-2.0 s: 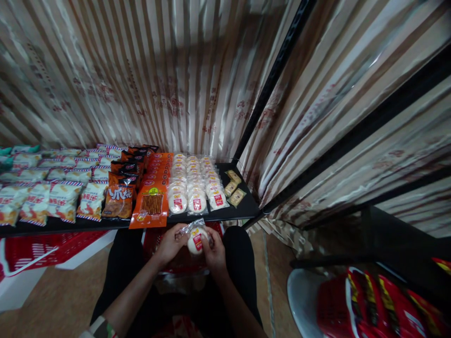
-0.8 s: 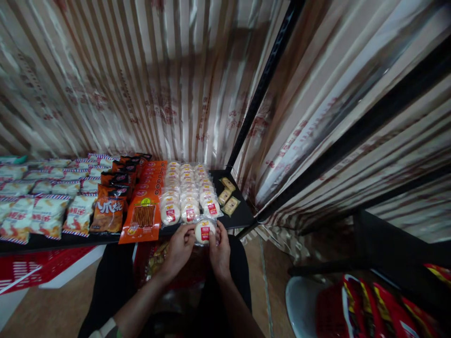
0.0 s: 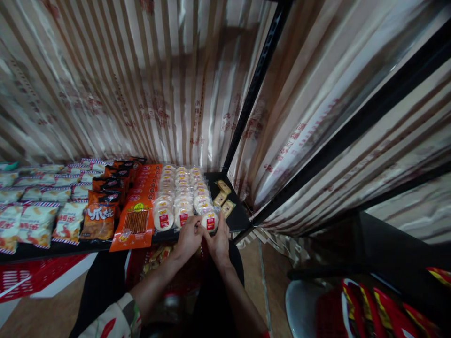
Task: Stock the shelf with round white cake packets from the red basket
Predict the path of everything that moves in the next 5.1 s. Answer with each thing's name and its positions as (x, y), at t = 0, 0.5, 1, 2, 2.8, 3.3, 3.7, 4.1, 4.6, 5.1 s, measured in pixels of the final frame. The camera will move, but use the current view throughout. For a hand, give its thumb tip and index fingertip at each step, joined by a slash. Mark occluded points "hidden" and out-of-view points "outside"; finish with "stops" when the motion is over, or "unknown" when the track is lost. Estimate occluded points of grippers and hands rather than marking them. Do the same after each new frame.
round white cake packet with red label: (209, 222) (208, 220) (205, 218) (205, 215) (204, 215) (207, 216) (187, 222) (176, 224) (164, 224) (165, 222)
left hand: (200, 227)/(204, 219) (199, 227)/(202, 217) (197, 226)/(200, 217) (188, 225)/(195, 219) (184, 230)/(192, 219) (177, 233)/(184, 220) (171, 233)/(175, 214) (172, 236)/(169, 220) (167, 231)/(163, 217) (167, 228)/(163, 215)
right hand: (205, 227)/(221, 213) (205, 226)/(215, 211) (202, 223)/(212, 208) (205, 219)/(212, 206) (205, 219)/(211, 208) (211, 222)/(215, 211) (194, 226)/(196, 215) (182, 229)/(183, 216) (174, 231)/(169, 219) (186, 220)/(185, 208)

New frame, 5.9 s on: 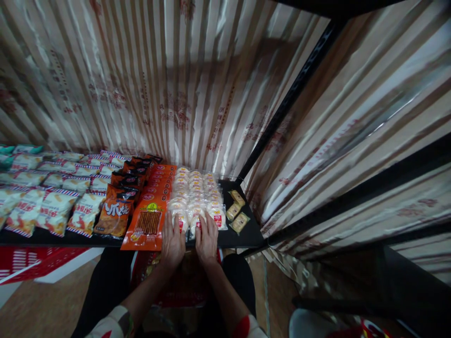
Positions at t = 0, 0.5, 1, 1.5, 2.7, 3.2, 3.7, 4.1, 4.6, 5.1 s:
left hand: (182, 230)/(177, 215) (182, 230)/(177, 215) (189, 222)/(188, 208) (191, 223)/(191, 208) (191, 222)/(189, 208) (189, 223)/(188, 208) (187, 219)/(185, 205) (187, 213)/(185, 199) (190, 212)/(186, 198) (190, 206)/(186, 195)
right hand: (199, 229)/(200, 216) (198, 225)/(199, 214) (198, 225)/(199, 213) (212, 218)/(220, 206) (203, 216)/(210, 204) (203, 216)/(211, 204) (203, 216)/(210, 204) (204, 212)/(210, 199) (204, 211)/(208, 199) (205, 204)/(213, 194)

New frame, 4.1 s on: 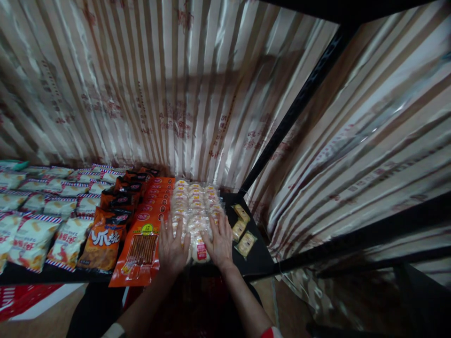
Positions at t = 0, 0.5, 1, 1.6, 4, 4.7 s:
left hand: (186, 237)/(183, 221) (190, 236)/(185, 219) (190, 228)/(185, 214) (189, 227)/(184, 213) (178, 188)/(178, 187) (177, 183)/(175, 183)
right hand: (206, 233)/(212, 218) (205, 232)/(210, 217) (207, 224)/(214, 211) (205, 223)/(212, 211) (216, 190)/(217, 186) (196, 185)/(193, 185)

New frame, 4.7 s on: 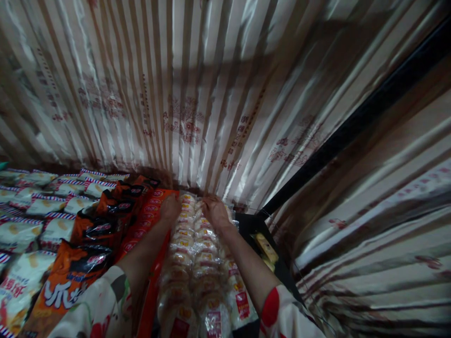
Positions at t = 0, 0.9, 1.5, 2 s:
right hand: (204, 204)/(200, 203) (197, 195)/(195, 194) stops

